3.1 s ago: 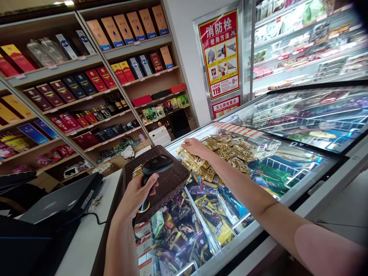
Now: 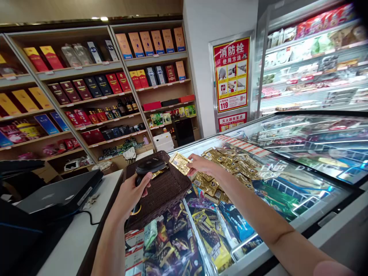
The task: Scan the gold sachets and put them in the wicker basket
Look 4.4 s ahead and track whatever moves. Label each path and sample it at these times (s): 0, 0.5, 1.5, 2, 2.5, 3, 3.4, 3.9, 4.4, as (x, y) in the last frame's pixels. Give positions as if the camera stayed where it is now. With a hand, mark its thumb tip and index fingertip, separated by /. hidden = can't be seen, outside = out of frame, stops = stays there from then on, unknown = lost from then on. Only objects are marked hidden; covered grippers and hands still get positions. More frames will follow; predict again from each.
black barcode scanner: (145, 171) (149, 174) (151, 174) (142, 173) (109, 189) (96, 194) (98, 190) (121, 184) (131, 179)
gold sachet: (181, 163) (182, 165) (201, 155) hidden hidden hidden hidden hidden hidden
gold sachet: hidden hidden hidden hidden hidden hidden (140, 186) (163, 191) (164, 189)
left hand: (152, 175)/(149, 185) (157, 175)/(153, 184) (159, 176)/(154, 185) (150, 176)/(146, 186) (122, 183)/(118, 195) (105, 185)/(107, 198) (107, 184)/(110, 196) (130, 180)/(129, 189) (140, 179)/(137, 189)
right hand: (187, 167)/(186, 163) (189, 167)/(187, 163) (205, 159)/(203, 154) (220, 157)/(221, 155) (176, 170)/(179, 168) (140, 187)/(140, 181) (145, 192)/(144, 192) (168, 193)/(171, 186) (166, 191)/(168, 184)

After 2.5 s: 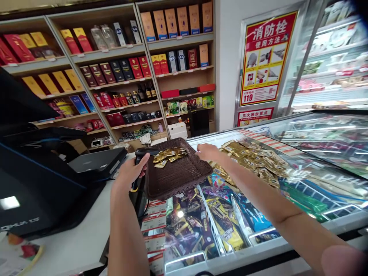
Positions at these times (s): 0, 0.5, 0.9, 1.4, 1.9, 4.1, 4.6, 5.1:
black barcode scanner: (141, 159) (130, 161) (133, 158) (151, 156) (159, 153) (166, 150) (158, 152) (162, 147)
gold sachet: hidden hidden (160, 164) (181, 171) (181, 170) hidden hidden hidden
gold sachet: hidden hidden hidden (179, 176) (177, 174) (177, 174) (177, 174) (194, 154)
left hand: (152, 155)/(147, 166) (139, 155)/(138, 166) (141, 154)/(140, 166) (160, 153)/(156, 162) (168, 154)/(163, 164) (175, 152)/(170, 160) (167, 152)/(163, 162) (169, 147)/(166, 156)
right hand: (196, 154)/(198, 153) (158, 165)/(158, 160) (163, 170)/(163, 170) (186, 174)/(188, 168) (184, 172)/(185, 166) (227, 140)/(228, 138) (178, 182)/(179, 170) (194, 152)/(196, 150)

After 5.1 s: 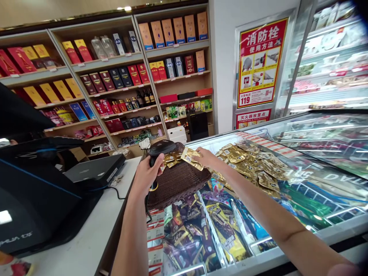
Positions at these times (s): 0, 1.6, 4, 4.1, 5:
black barcode scanner: (158, 154) (178, 156) (138, 162) (139, 162) (170, 159)
gold sachet: (192, 159) (208, 144) hidden hidden hidden
gold sachet: hidden hidden hidden (175, 175) (198, 150)
left hand: (164, 155)/(162, 163) (185, 158)/(181, 169) (149, 159)/(146, 171) (149, 159)/(146, 170) (177, 162)/(171, 172)
right hand: (192, 157)/(194, 156) (211, 142)/(211, 142) unknown

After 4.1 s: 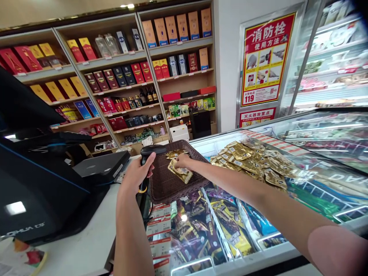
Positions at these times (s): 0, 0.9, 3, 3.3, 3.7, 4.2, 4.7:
black barcode scanner: (147, 156) (177, 154) (142, 160) (144, 158) (158, 154) (167, 152) (175, 155)
gold sachet: (181, 171) (204, 146) hidden hidden hidden hidden hidden
gold sachet: hidden hidden hidden (173, 159) (206, 158) (207, 147) (211, 152)
left hand: (157, 154)/(154, 165) (185, 157)/(179, 167) (152, 157)/(148, 169) (153, 157)/(150, 167) (167, 155)/(162, 163) (175, 156)/(169, 163) (183, 158)/(177, 167)
right hand: (176, 164)/(178, 161) (210, 145)/(212, 144) unknown

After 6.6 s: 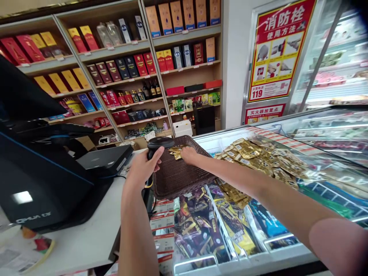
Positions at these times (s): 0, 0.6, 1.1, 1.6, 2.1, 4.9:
black barcode scanner: (155, 150) (155, 149) (169, 147) (188, 149) (194, 152) (160, 150)
gold sachet: (177, 154) (174, 152) (207, 145) (223, 143) (221, 141) hidden
left hand: (166, 148)/(161, 158) (164, 148)/(161, 159) (178, 149)/(173, 159) (195, 156)/(187, 165) (201, 158)/(193, 168) (169, 150)/(164, 159)
right hand: (182, 160)/(182, 155) (176, 156)/(177, 152) (207, 147)/(211, 146) (229, 141)/(225, 128) (231, 142)/(224, 130) unknown

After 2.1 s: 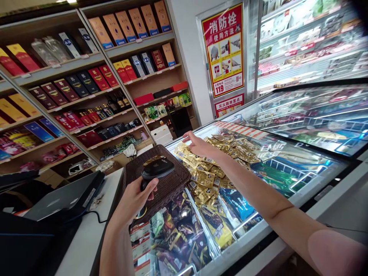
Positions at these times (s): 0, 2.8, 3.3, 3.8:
black barcode scanner: (152, 174) (116, 182) (121, 179) (143, 172)
gold sachet: hidden hidden (158, 185) (181, 160)
left hand: (158, 180)/(155, 190) (123, 180)/(125, 188) (130, 179)/(128, 188) (149, 175)/(148, 187)

